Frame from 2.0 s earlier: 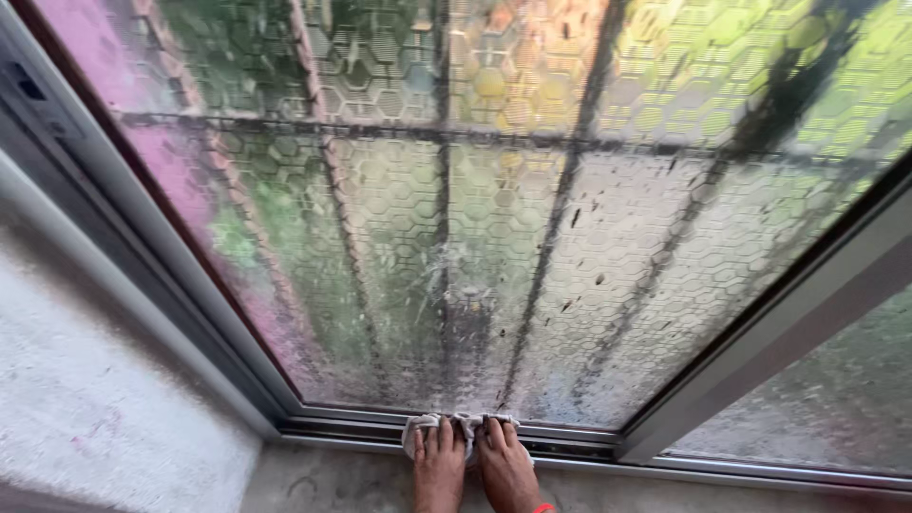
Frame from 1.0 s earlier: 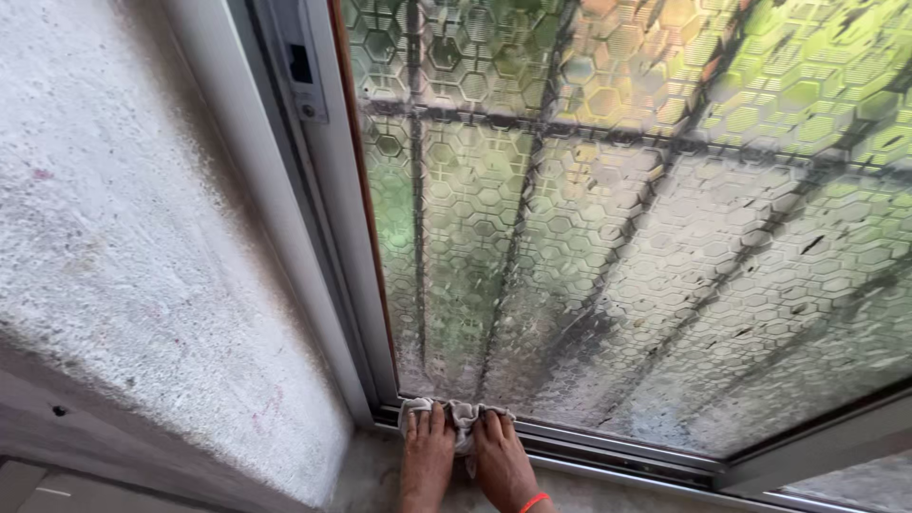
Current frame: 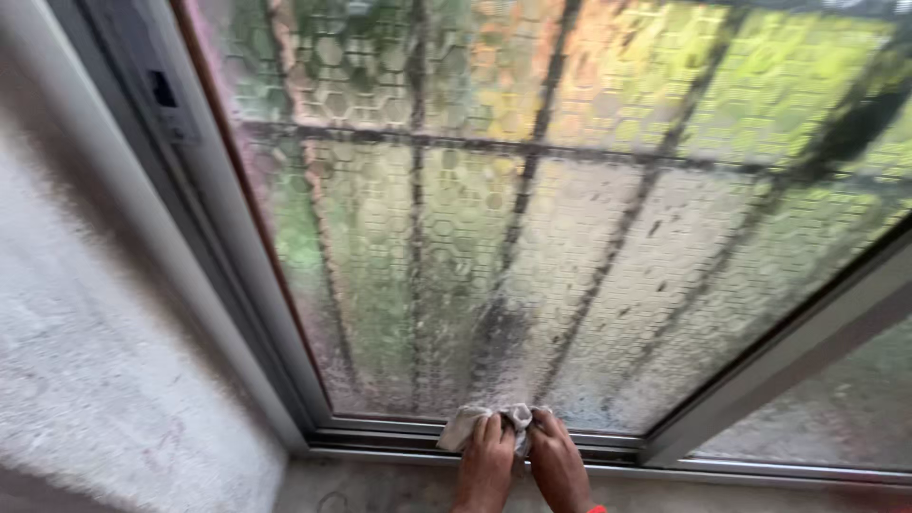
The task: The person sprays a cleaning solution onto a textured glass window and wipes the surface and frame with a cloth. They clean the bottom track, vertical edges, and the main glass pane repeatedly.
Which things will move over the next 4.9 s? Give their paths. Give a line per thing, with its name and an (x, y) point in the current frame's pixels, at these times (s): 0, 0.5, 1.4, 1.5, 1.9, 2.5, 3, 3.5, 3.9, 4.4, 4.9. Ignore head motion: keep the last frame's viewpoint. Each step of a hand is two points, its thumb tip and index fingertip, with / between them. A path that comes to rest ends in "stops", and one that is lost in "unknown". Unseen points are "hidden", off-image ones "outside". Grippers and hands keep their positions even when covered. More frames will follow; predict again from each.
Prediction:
grey-white cleaning cloth: (496, 425) (854, 200) (703, 332) (719, 306) (877, 125) (861, 132) outside (626, 19) outside (362, 36) outside
left hand: (506, 447)/(508, 428) (830, 270)/(894, 203) (713, 354)/(734, 329) (715, 343)/(743, 310) (870, 194)/outside (809, 191)/(872, 129) outside (540, 98)/(555, 31) (401, 18)/outside (357, 136)/(335, 71) (250, 38)/outside
right hand: (536, 444)/(527, 427) (898, 267)/outside (700, 386)/(734, 342) (718, 369)/(755, 326) (892, 213)/outside (847, 214)/outside (801, 2)/outside (689, 49)/outside outside (430, 53)/outside outside

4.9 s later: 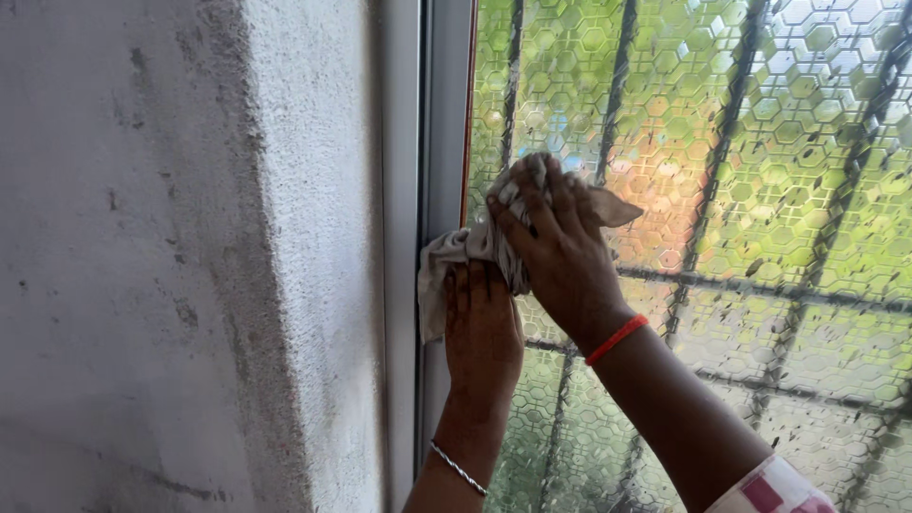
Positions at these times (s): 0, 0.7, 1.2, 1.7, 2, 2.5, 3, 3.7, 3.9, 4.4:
grey-white cleaning cloth: (499, 239) (456, 305) (453, 447) (455, 392) (454, 433) (452, 483) (451, 482) outside (442, 509) outside
left hand: (504, 293)/(488, 261) (466, 381)/(452, 345) (459, 508)/(445, 482) (458, 465)/(443, 436) outside/(445, 483) outside outside outside outside outside
right hand: (519, 234)/(492, 196) (469, 312)/(440, 286) (460, 465)/(424, 448) (462, 405)/(435, 373) (455, 460)/(431, 426) (449, 512)/(425, 478) (438, 504)/(424, 482) outside outside/(423, 510) outside

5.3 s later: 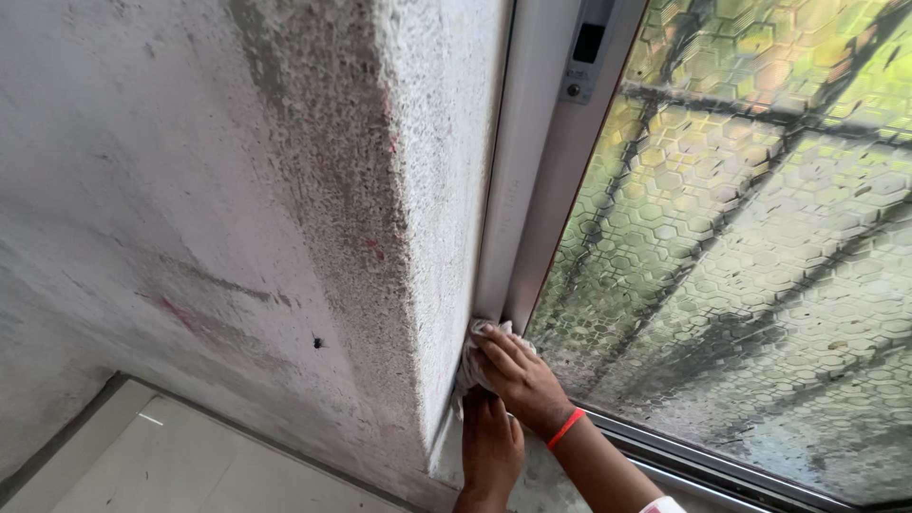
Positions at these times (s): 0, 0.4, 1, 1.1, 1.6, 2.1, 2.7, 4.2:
grey-white cleaning cloth: (484, 359) (485, 398) (503, 279) (512, 236) (511, 217) outside hidden hidden
left hand: (514, 418)/(494, 387) (508, 449)/(480, 415) (559, 355)/(525, 311) (570, 324)/(538, 275) (584, 310)/(545, 248) (657, 124)/(609, 4) outside unknown
right hand: (489, 371)/(472, 346) (488, 419)/(474, 400) (530, 289)/(512, 263) (542, 240)/(518, 205) (553, 222)/(520, 175) outside unknown

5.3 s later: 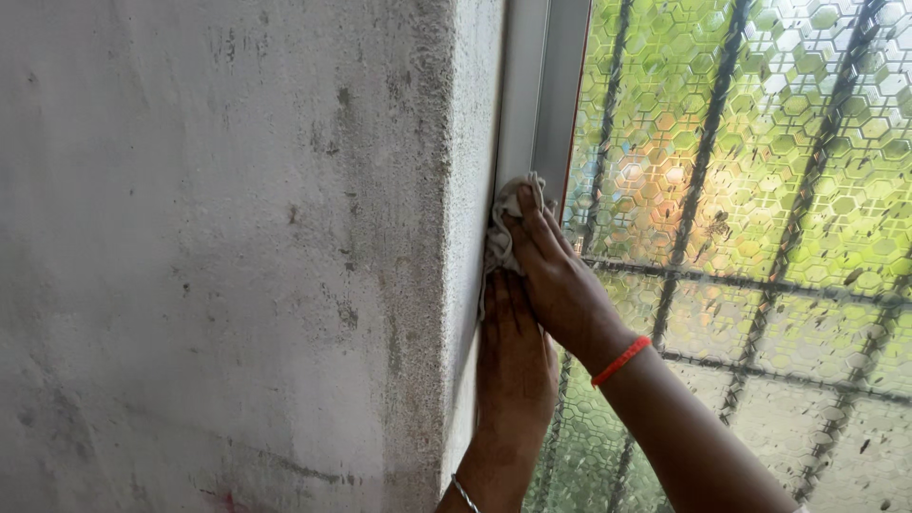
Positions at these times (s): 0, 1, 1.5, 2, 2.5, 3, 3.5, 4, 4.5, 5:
grey-white cleaning cloth: (510, 231) (497, 356) (499, 462) outside (493, 500) outside outside outside outside outside
left hand: (542, 329)/(513, 279) (533, 452)/(501, 410) outside/(493, 488) outside outside outside outside outside outside outside
right hand: (522, 259)/(511, 218) (506, 390)/(490, 358) (508, 489)/(488, 462) outside outside/(490, 509) outside outside outside outside outside

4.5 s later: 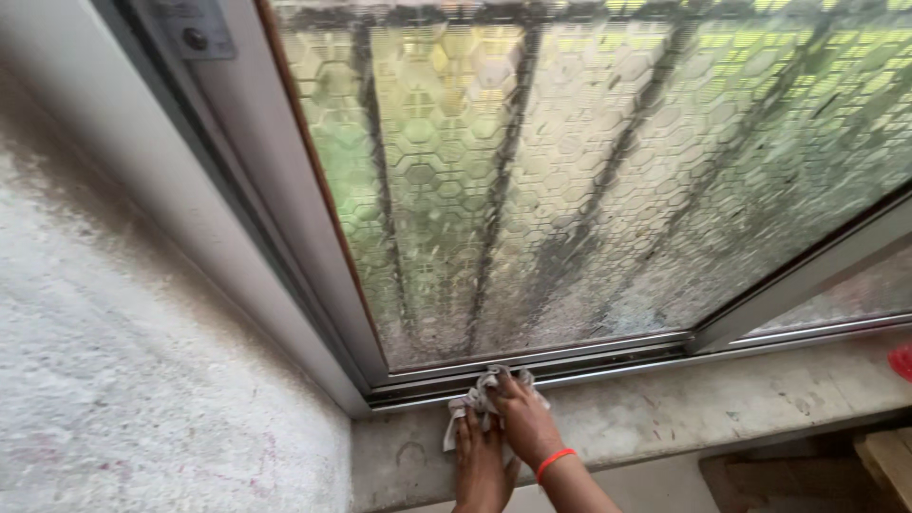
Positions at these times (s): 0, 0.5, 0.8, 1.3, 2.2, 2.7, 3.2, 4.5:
grey-white cleaning cloth: (484, 399) (529, 393) (612, 377) (670, 365) (748, 352) (756, 351) (831, 335) (861, 316)
left hand: (519, 457)/(489, 407) (564, 444)/(533, 396) (650, 428)/(615, 383) (702, 421)/(674, 374) (771, 417)/(745, 360) (786, 422)/(751, 360) (867, 391)/(839, 334) (851, 355)/(856, 320)
right hand: (506, 410)/(488, 390) (559, 402)/(540, 383) (645, 381)/(625, 363) (705, 385)/(687, 364) (782, 365)/(770, 346) (804, 363)/(788, 346) (874, 345)/(862, 325) (850, 318)/(897, 310)

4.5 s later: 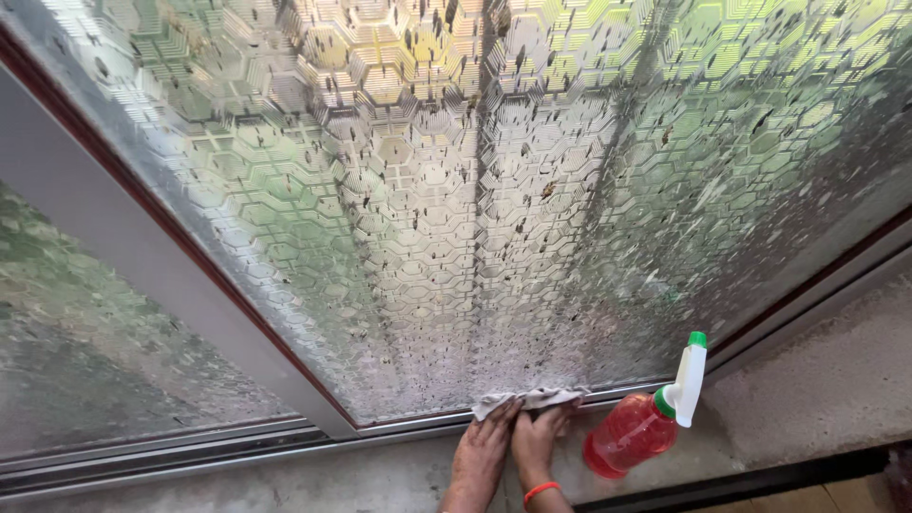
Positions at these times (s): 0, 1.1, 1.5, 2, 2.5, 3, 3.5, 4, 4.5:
grey-white cleaning cloth: (527, 402) (323, 332) (362, 389) (272, 250) outside hidden hidden hidden outside
left hand: (499, 449)/(512, 408) (378, 403)/(326, 371) (416, 433)/(366, 406) (388, 350)/(310, 302) (312, 256)/(165, 153) (274, 180)/outside (234, 179)/outside (240, 97)/outside (379, 263)/(192, 86)
right hand: (522, 403)/(576, 394) (317, 389)/(295, 356) (370, 426)/(337, 406) (262, 315)/(195, 265) outside unknown

